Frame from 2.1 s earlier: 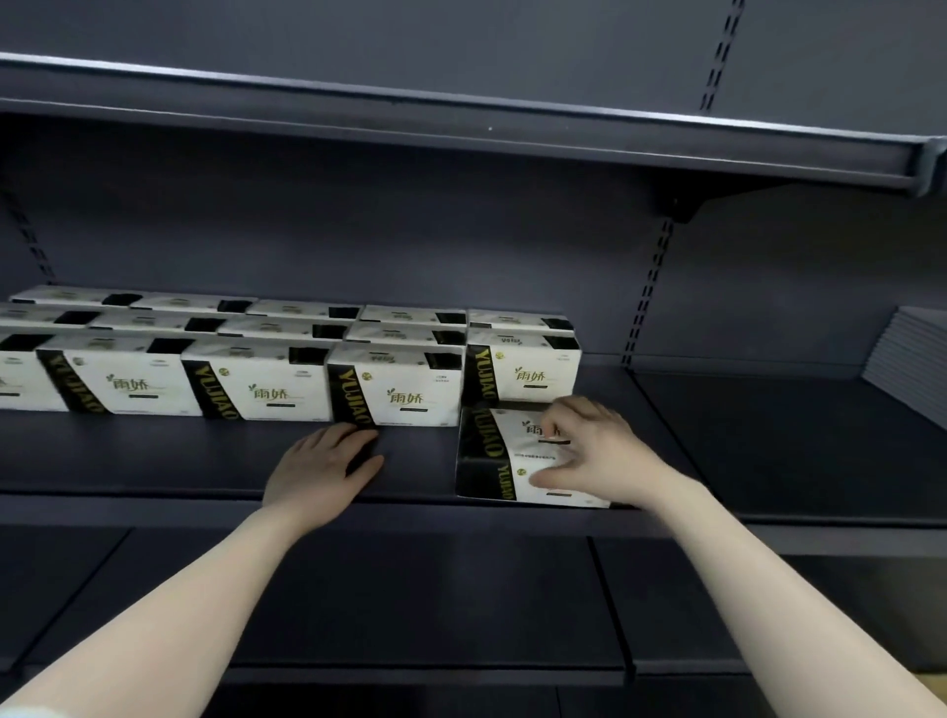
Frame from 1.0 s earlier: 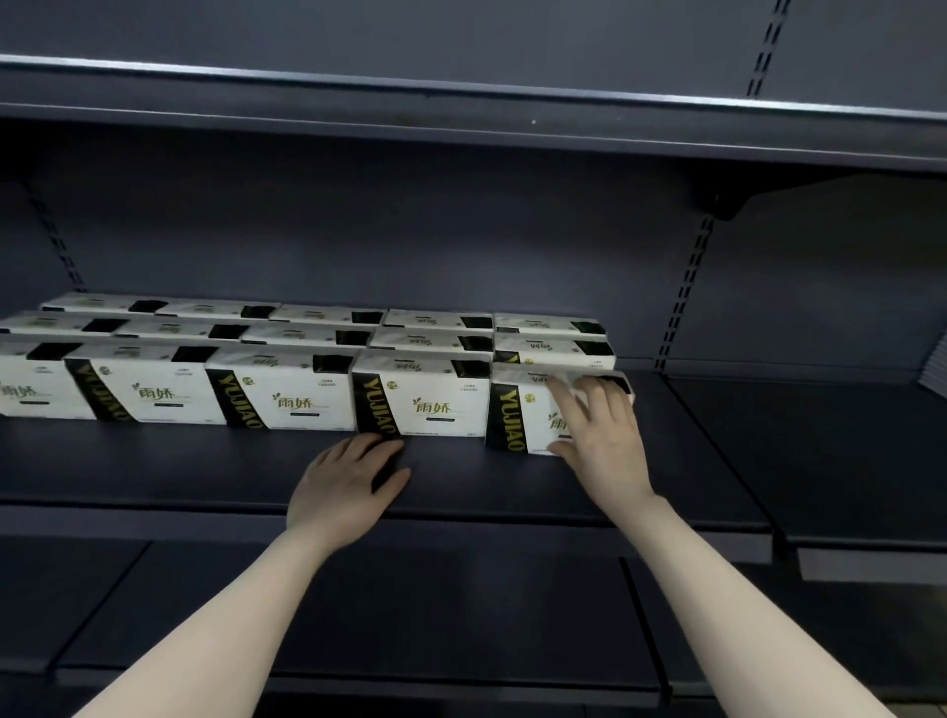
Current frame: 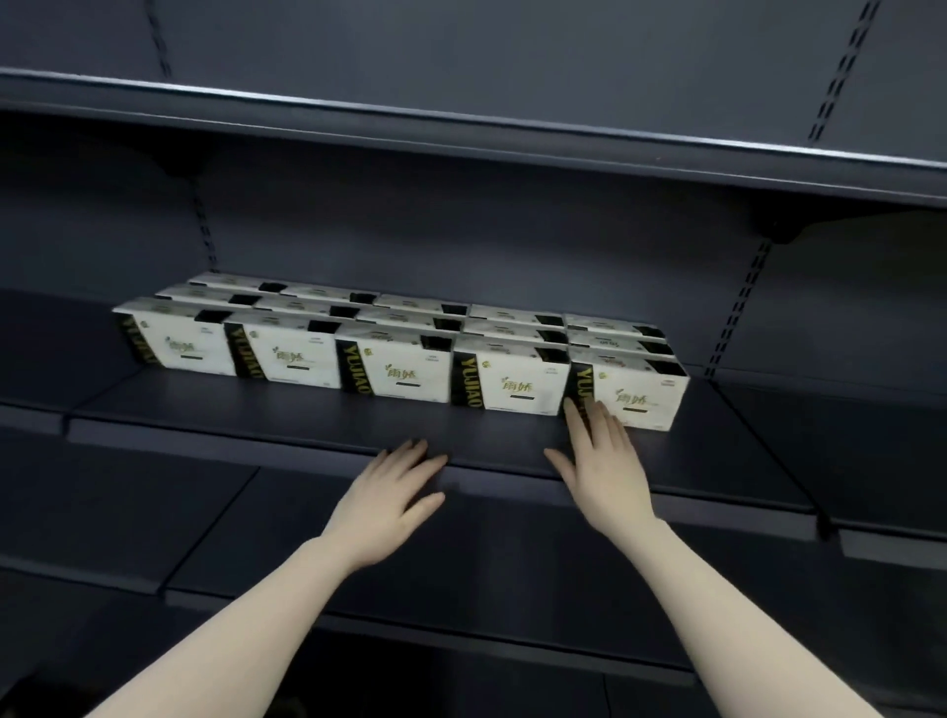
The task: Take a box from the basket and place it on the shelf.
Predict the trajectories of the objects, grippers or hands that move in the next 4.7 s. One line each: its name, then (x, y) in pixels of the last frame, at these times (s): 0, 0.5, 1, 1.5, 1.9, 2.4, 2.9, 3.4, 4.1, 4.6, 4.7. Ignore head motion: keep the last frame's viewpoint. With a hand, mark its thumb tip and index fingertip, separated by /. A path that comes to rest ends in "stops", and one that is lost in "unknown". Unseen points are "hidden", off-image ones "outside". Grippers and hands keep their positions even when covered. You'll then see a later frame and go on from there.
white and black YUJIAO tissue box: hidden hidden outside outside outside outside outside outside outside (39, 680) (34, 650)
left hand: (440, 495)/(445, 449) (121, 621)/(142, 551) (26, 709)/(52, 626) outside outside outside outside outside outside outside/(15, 649) outside/(9, 621)
right hand: (551, 446)/(576, 415) (255, 602)/(332, 569) (136, 684)/(195, 609) outside outside outside outside outside outside (5, 716)/(76, 622) outside/(69, 586)

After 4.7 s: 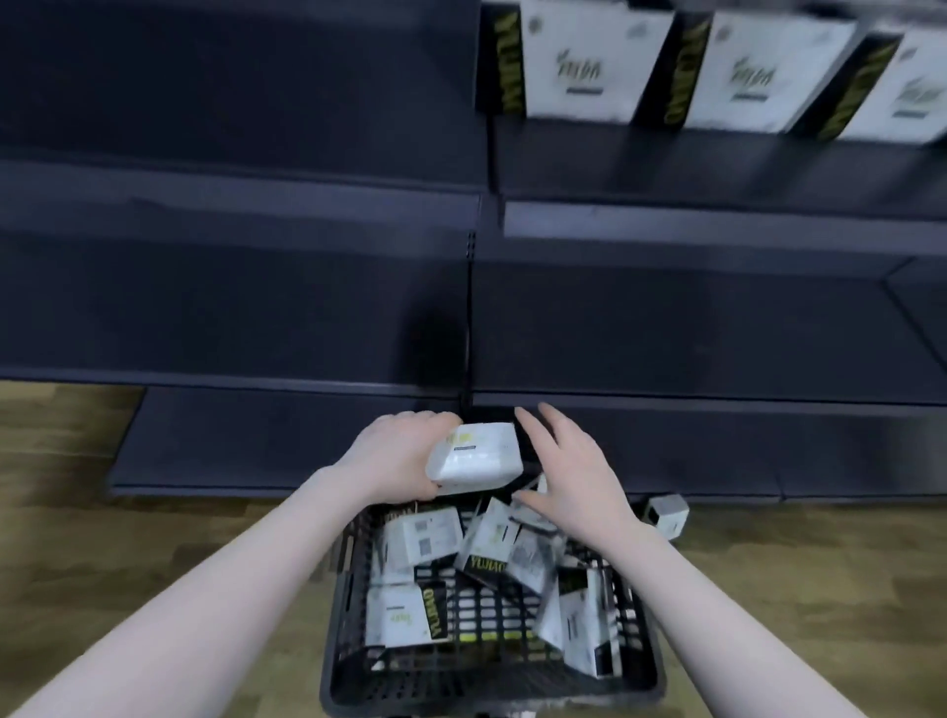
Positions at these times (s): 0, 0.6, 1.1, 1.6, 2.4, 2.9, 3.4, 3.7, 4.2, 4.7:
white and black YUJIAO tissue box: (472, 456) (532, 323) (634, 133) (606, 158) (672, 67) (606, 151) (547, 131) (543, 114) (561, 120) (556, 123)
left hand: (444, 479)/(461, 437) (499, 352)/(555, 283) outside (449, 129)/(431, 101) (453, 132)/(436, 91) stops
right hand: (510, 487)/(519, 399) (589, 365)/(586, 291) (742, 177)/(780, 29) (709, 200)/(712, 93) outside (634, 177)/(644, 38) (594, 162)/(611, 19) (582, 139)/(607, 2) (613, 126)/(624, 5) (606, 123)/(623, 6)

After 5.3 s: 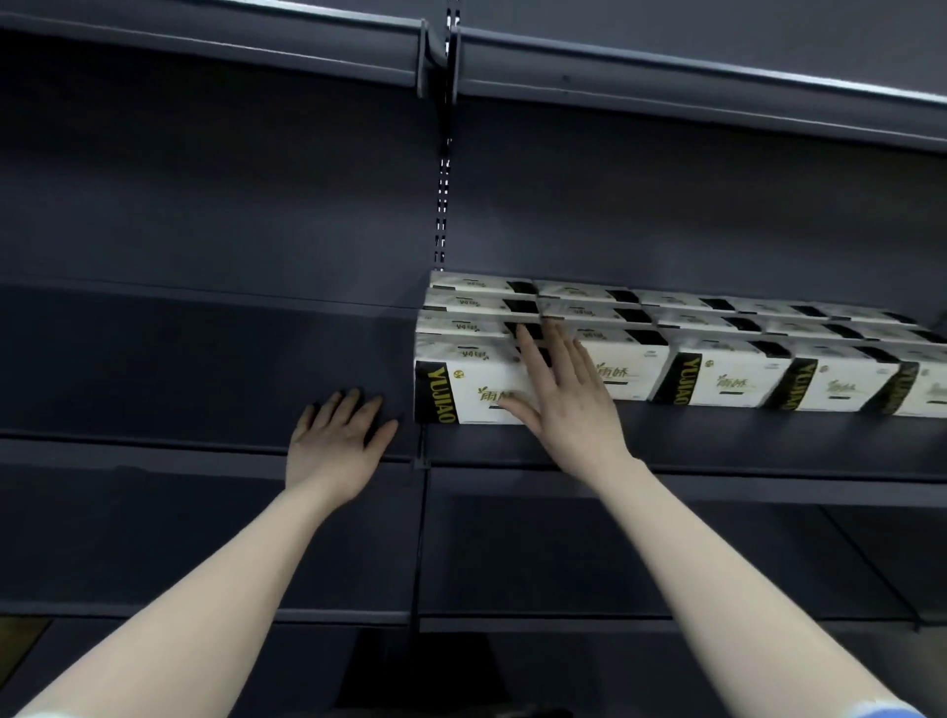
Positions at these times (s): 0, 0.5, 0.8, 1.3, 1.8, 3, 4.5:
white and black YUJIAO tissue box: (481, 380) (528, 386) stops
white and black YUJIAO tissue box: hidden outside outside outside outside outside (596, 611)
left hand: (392, 416)/(379, 387) (402, 628)/(374, 559) outside/(351, 703) outside outside outside (546, 605)/(537, 528)
right hand: (498, 393)/(528, 331) (520, 617)/(527, 562) outside/(512, 705) outside outside outside (693, 589)/(701, 483)

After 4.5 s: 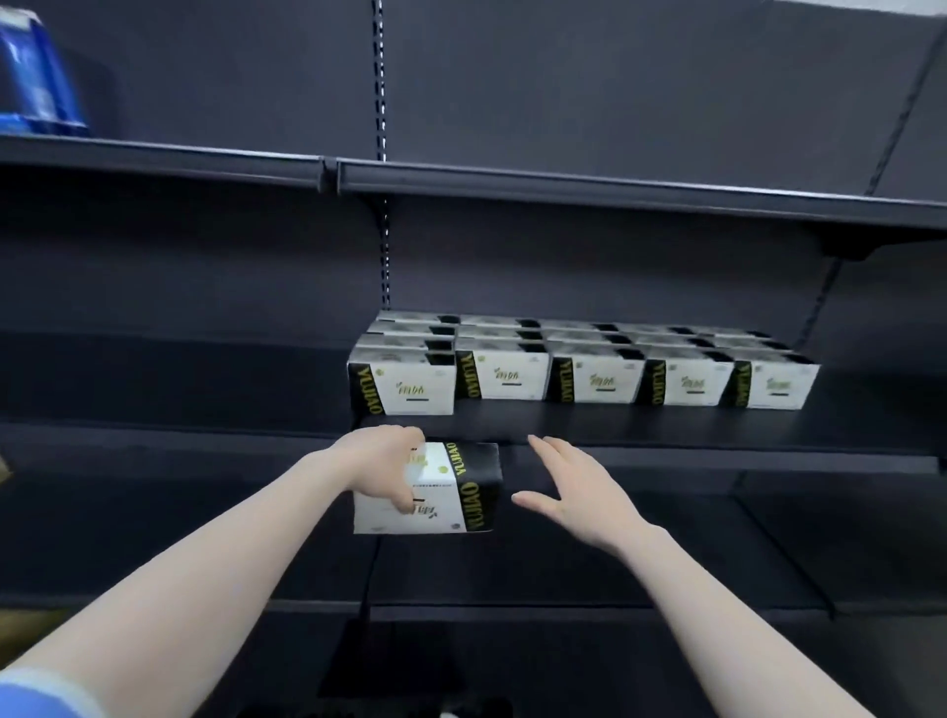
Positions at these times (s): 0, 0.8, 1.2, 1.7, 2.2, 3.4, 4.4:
white and black YUJIAO tissue box: (429, 487) (542, 415) (520, 401) (539, 401) (537, 398) (524, 397) (501, 383)
left hand: (415, 507)/(414, 459) (528, 430)/(521, 384) (513, 414)/(506, 366) (444, 404)/(443, 332) (406, 400)/(425, 338) stops
right hand: (512, 489)/(529, 426) (568, 424)/(566, 362) (545, 406)/(542, 359) (562, 405)/(565, 362) (560, 405)/(570, 355) (544, 419)/(537, 369) (516, 409)/(513, 362)

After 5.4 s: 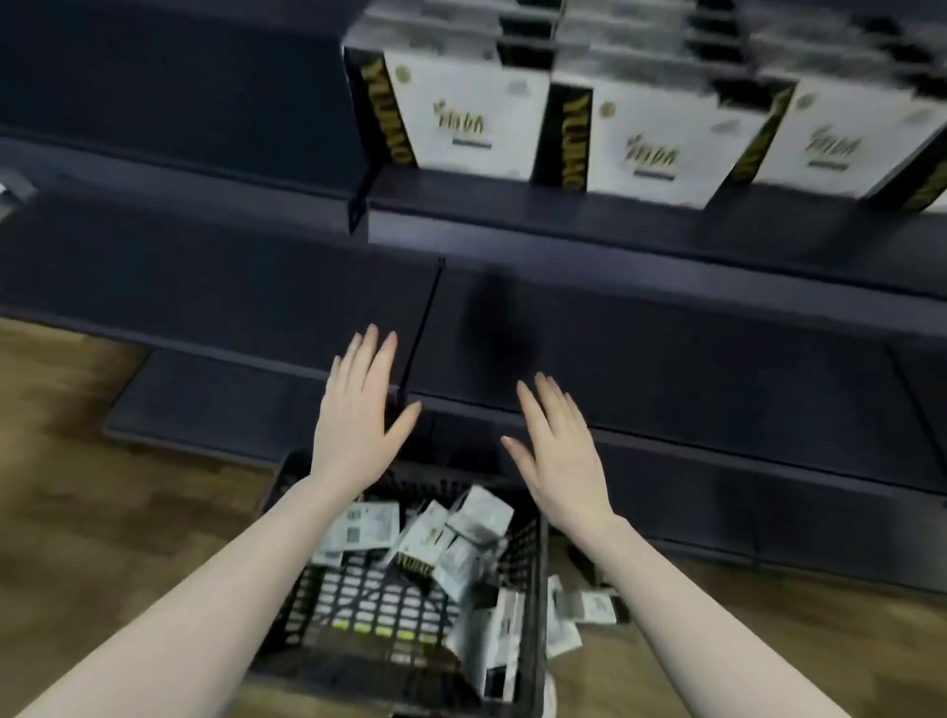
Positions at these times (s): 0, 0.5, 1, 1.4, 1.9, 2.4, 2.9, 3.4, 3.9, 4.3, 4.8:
white and black YUJIAO tissue box: (479, 515) (479, 515) (480, 517) (492, 526) (479, 534) (507, 481) (514, 409) (675, 256) (850, 220) (816, 205) (827, 193)
left hand: (416, 397)/(388, 331) (424, 531)/(400, 475) (468, 548)/(457, 498) (480, 538)/(467, 504) (468, 538)/(470, 508) (501, 487)/(496, 436) (511, 423)/(515, 346) (710, 271)/(707, 137) (865, 232)/(876, 126) (836, 216)/(848, 123) (856, 3)/outside
right hand: (507, 427)/(524, 381) (512, 519)/(532, 500) (528, 529)/(546, 504) (530, 526)/(545, 500) (544, 520)/(558, 500) (573, 477)/(591, 446) (648, 458)/(648, 334) (831, 277)/(916, 96) (922, 253)/outside (870, 232)/(914, 99) (892, 210)/(933, 97)

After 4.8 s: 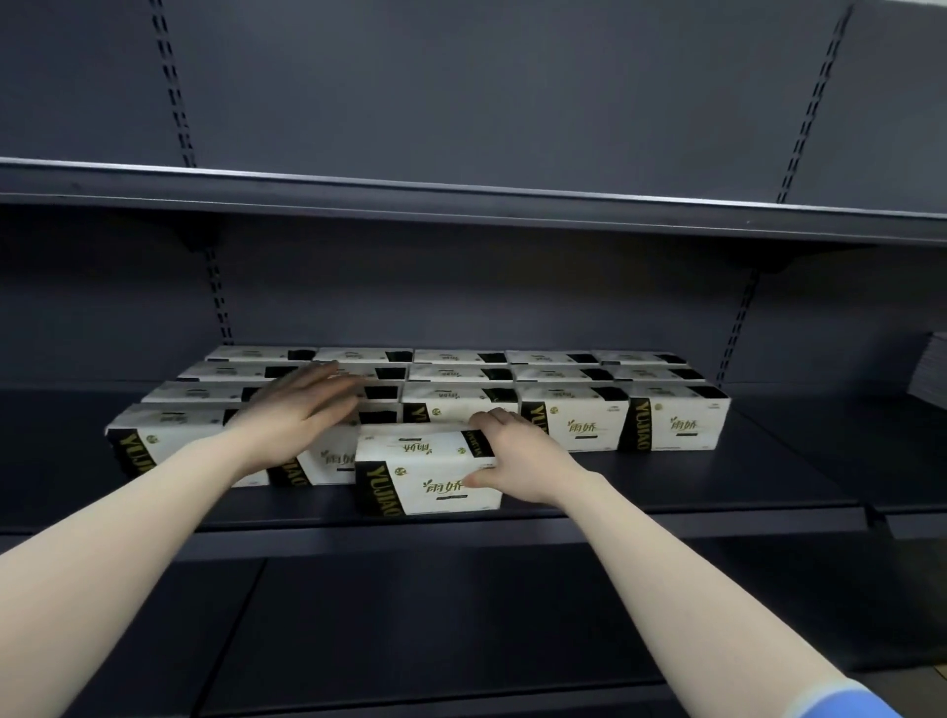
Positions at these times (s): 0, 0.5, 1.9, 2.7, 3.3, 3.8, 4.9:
white and black YUJIAO tissue box: (429, 469) (440, 470) (462, 444) (459, 448) hidden hidden hidden
left hand: (355, 401)/(363, 370) (328, 422)/(334, 390) (333, 426)/(333, 386) (204, 635)/(197, 571) outside outside outside
right hand: (459, 476)/(467, 411) (468, 471)/(471, 409) (485, 461)/(512, 409) (325, 651)/(352, 596) outside outside outside

